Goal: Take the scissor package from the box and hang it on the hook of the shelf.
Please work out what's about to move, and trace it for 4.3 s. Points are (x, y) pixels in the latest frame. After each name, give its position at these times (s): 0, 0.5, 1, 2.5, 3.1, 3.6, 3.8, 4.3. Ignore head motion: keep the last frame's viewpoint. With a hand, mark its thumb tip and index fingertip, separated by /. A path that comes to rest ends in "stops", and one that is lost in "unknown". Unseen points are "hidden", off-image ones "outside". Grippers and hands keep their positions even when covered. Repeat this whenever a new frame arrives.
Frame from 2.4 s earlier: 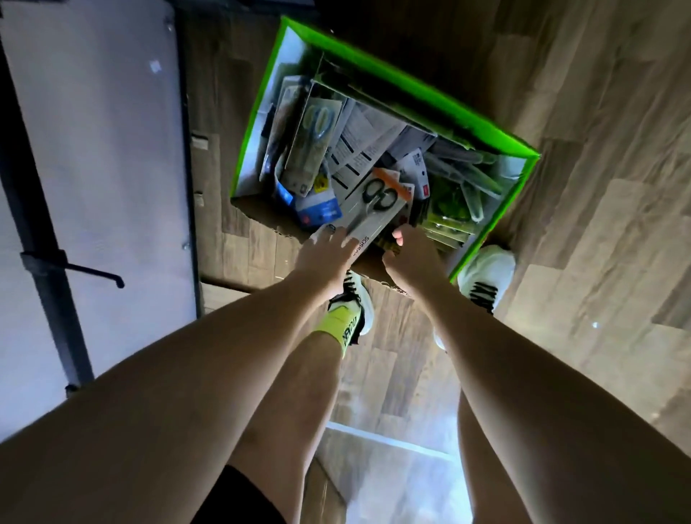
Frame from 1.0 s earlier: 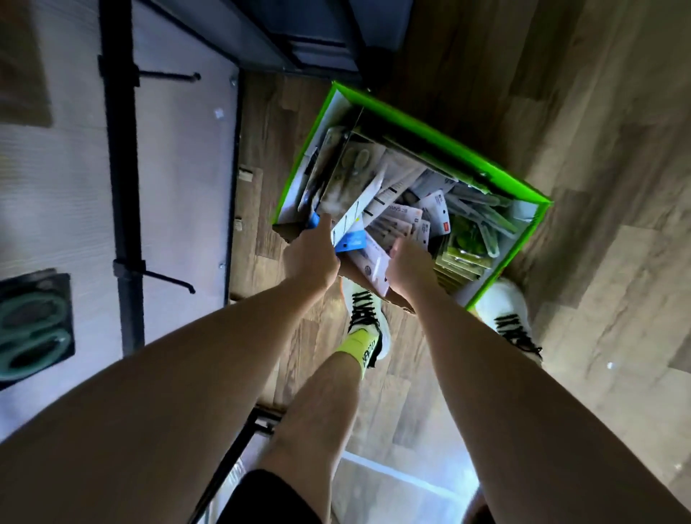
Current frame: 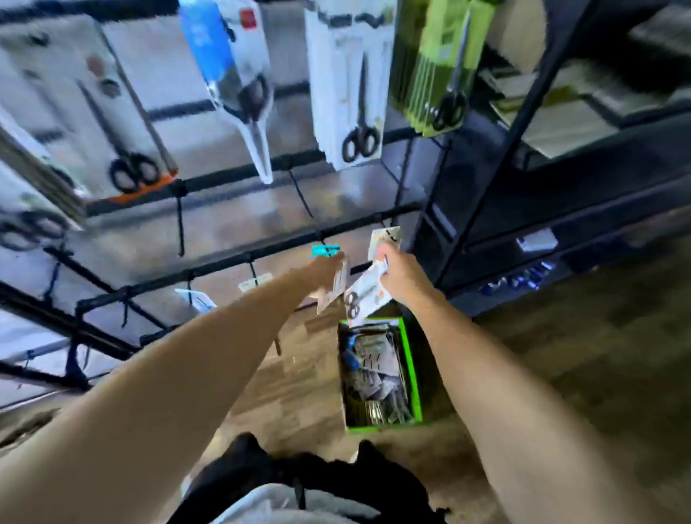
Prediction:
black scissors in white and orange package: (367, 293) (243, 272) (194, 246) (95, 127) hidden hidden hidden hidden
black scissors in white and orange package: (334, 286) (201, 288) (123, 257) (23, 161) (66, 127) (65, 136) (78, 141) (116, 341)
left hand: (336, 275)/(338, 263) (178, 239)/(199, 243) (71, 195)/(88, 210) outside outside/(5, 42) outside/(13, 34) outside/(7, 29) (42, 133)/(63, 124)
right hand: (390, 276)/(382, 262) (267, 222)/(247, 207) (164, 156)/(157, 162) (87, 26)/(64, 23) (116, 58)/(105, 38) (90, 61)/(93, 66) (101, 80)/(86, 73) (159, 166)/(150, 158)

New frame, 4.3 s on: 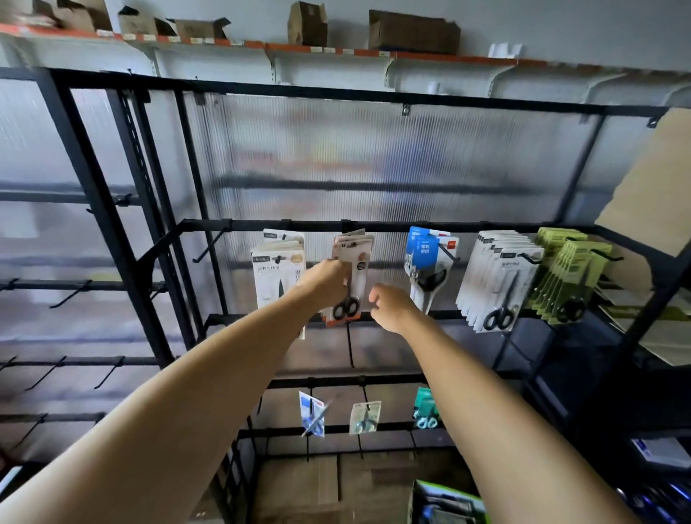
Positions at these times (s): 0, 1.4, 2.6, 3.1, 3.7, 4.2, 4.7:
black scissors in white and orange package: (315, 420) (315, 420) (339, 523) outside outside (411, 488) (395, 414)
left hand: (338, 282)/(346, 279) (352, 521)/(353, 517) outside outside outside (377, 464)/(382, 453) (356, 380)/(357, 373)
right hand: (380, 308)/(373, 302) outside outside outside outside (402, 488)/(401, 495) (401, 389)/(400, 390)

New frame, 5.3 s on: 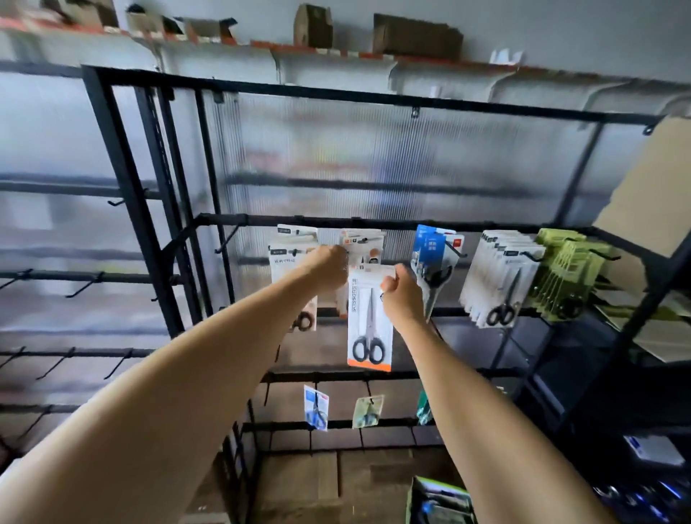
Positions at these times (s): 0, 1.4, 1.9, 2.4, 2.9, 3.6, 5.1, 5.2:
black scissors in white and orange package: (370, 318) (364, 275) stops
scissors in tapered blue and white package: hidden hidden hidden hidden hidden hidden outside (527, 519)
scissors in tapered blue and white package: hidden hidden hidden hidden hidden hidden (506, 517) (514, 502)
left hand: (335, 266)/(339, 265) (403, 337)/(411, 332) (473, 465)/(475, 459) outside outside outside (503, 505)/(501, 510) (512, 484)/(509, 486)
right hand: (394, 278)/(388, 281) (419, 366)/(431, 357) (495, 500)/(505, 502) outside outside outside outside outside

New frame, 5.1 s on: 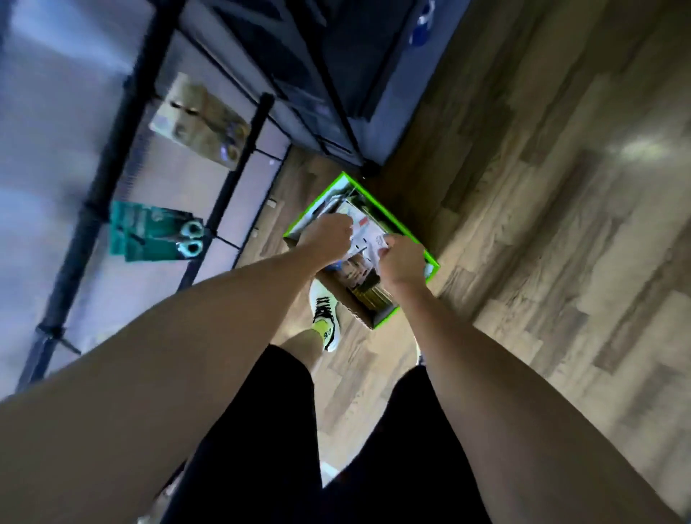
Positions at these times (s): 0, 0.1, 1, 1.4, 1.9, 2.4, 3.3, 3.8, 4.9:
scissors in tapered blue and white package: (375, 243) (365, 246) outside hidden hidden hidden hidden hidden hidden
scissors in tapered blue and white package: (354, 236) (344, 234) outside outside outside hidden hidden hidden hidden
left hand: (343, 231)/(346, 232) (324, 222)/(327, 218) outside unknown
right hand: (387, 251)/(385, 247) (376, 242)/(379, 233) outside unknown

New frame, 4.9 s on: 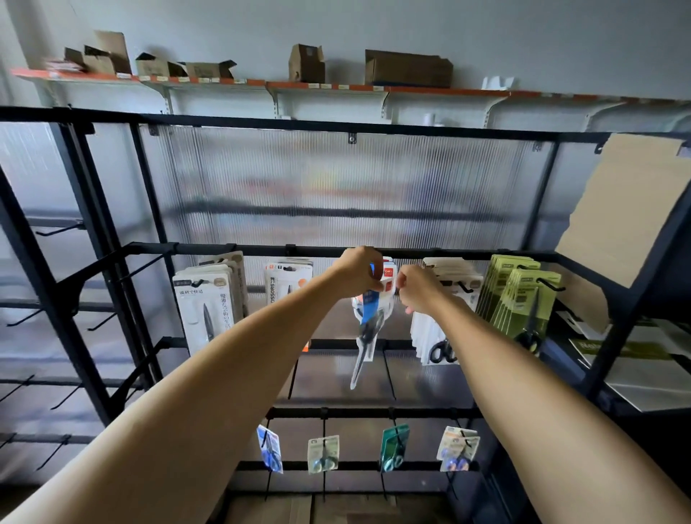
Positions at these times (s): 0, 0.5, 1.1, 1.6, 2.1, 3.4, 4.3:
scissors in tapered blue and white package: (367, 322) (375, 303) (373, 319) stops
left hand: (378, 289)/(375, 279) (361, 268)/(360, 264) (356, 422)/(364, 415) outside outside outside outside
right hand: (412, 288)/(401, 293) (404, 297)/(401, 298) (391, 449)/(402, 442) outside outside outside outside

